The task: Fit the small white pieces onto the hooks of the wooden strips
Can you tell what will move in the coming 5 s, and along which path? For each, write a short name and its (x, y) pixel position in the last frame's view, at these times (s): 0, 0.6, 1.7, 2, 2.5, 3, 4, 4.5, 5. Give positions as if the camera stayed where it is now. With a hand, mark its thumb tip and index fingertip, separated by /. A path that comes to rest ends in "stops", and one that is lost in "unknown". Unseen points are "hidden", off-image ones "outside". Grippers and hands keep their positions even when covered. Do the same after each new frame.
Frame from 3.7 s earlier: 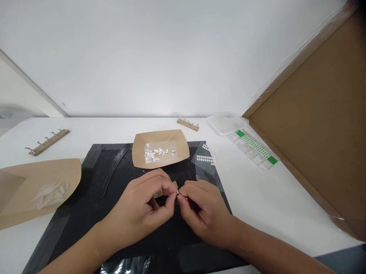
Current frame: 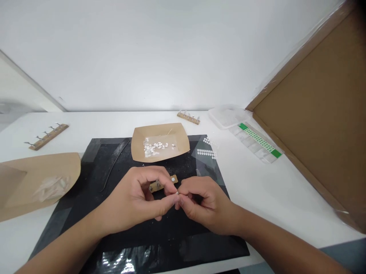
left hand: (178, 200)/(176, 197) (176, 198)/(173, 200) (174, 193)/(171, 196) (177, 187)/(172, 195) (177, 187)/(176, 187) (174, 194)/(178, 193) (175, 187)/(172, 191) (177, 194)/(179, 190) (176, 189)/(180, 189)
right hand: (177, 200)/(180, 212) (175, 199)/(176, 205) (176, 195)/(173, 200) (178, 193)/(172, 200) (179, 188)/(174, 195) (179, 190)/(175, 192) (176, 190)/(171, 199) (180, 188)/(172, 191) (181, 187)/(172, 189)

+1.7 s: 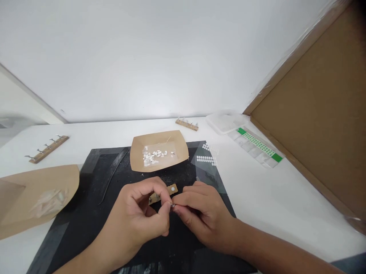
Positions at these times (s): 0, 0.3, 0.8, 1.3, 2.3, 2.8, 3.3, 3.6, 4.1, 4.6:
small metal peg stand: (173, 205) (173, 202) (173, 201) (172, 203) (169, 201) (170, 205) (173, 204) (172, 205) (172, 198) (175, 195)
left hand: (172, 205)/(170, 208) (175, 198)/(171, 207) (175, 199)/(174, 198) (173, 206)/(176, 205) (174, 199)/(171, 203) (175, 207)/(177, 202) (174, 202)/(178, 201) (173, 197)/(175, 199) (172, 197)/(174, 200) (165, 183)/(168, 185)
right hand: (174, 208)/(171, 213) (176, 206)/(170, 213) (177, 200)/(173, 207) (177, 201)/(173, 204) (175, 202)/(169, 211) (178, 200)/(171, 202) (179, 198)/(170, 201) (178, 200)/(171, 204) (177, 199)/(170, 203) (181, 197)/(172, 196)

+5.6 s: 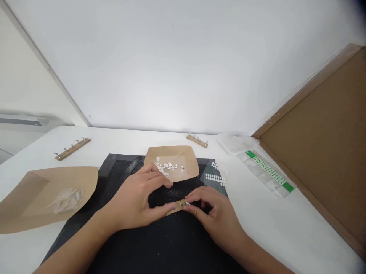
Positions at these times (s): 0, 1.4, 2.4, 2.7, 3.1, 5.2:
left hand: (172, 203)/(173, 188) (170, 211)/(177, 201) (174, 192)/(180, 196) (161, 178)/(172, 172) (152, 181)/(173, 173) (160, 167)/(156, 157)
right hand: (185, 205)/(186, 204) (186, 207)/(186, 211) (223, 169)/(219, 170) (228, 168)/(219, 169) (215, 181)/(211, 174) (75, 200)/(82, 192)

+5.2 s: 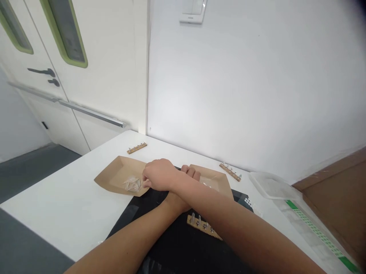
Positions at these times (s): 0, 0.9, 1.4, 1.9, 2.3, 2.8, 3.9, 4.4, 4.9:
black nail file: hidden hidden hidden hidden hidden (174, 178) (172, 172) (208, 180) (207, 184)
clear artificial nail tip: hidden hidden (140, 165) (143, 159) (207, 176) (231, 215) (233, 217) (233, 205) (223, 180)
left hand: (201, 184)/(198, 175) (191, 175)/(191, 169) unknown

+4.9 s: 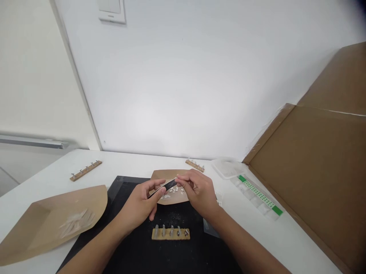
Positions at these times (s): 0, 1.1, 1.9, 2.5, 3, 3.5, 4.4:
black nail file: (163, 189) (161, 182) stops
clear artificial nail tip: (176, 180) (171, 178) (168, 182) (172, 175) (172, 174) (168, 177) (168, 177)
left hand: (167, 185)/(166, 181) (163, 183)/(167, 187) (163, 185)/(158, 208) (162, 184)/(162, 202) (162, 186)/(162, 204) (161, 184)/(159, 204) (161, 186)/(157, 207)
right hand: (180, 177)/(178, 182) (175, 177)/(176, 186) (171, 180)/(173, 187) (175, 173)/(177, 180) (174, 175)/(176, 182) (170, 179)/(172, 187) (170, 179)/(173, 188)

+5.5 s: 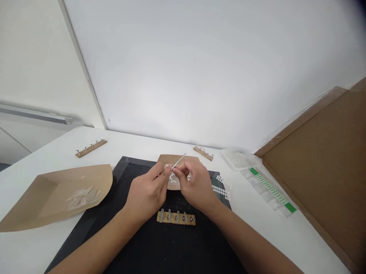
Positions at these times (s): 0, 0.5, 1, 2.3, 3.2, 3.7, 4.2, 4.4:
black nail file: (173, 167) (146, 158) (153, 168) (168, 174) stops
clear artificial nail tip: (173, 169) (186, 176) (195, 198) (200, 211) (191, 208) (188, 197) (192, 205) hidden
left hand: (166, 173)/(172, 167) (147, 158)/(146, 150) (151, 168)/(147, 170) (202, 210)/(194, 211) (188, 209)/(189, 206) (185, 200)/(189, 201) (187, 209)/(195, 206) (191, 219)/(193, 223)
right hand: (176, 166)/(179, 174) (187, 175)/(191, 182) (200, 200)/(209, 210) (196, 215)/(206, 214) (197, 229)/(196, 211) (192, 228)/(192, 212) stops

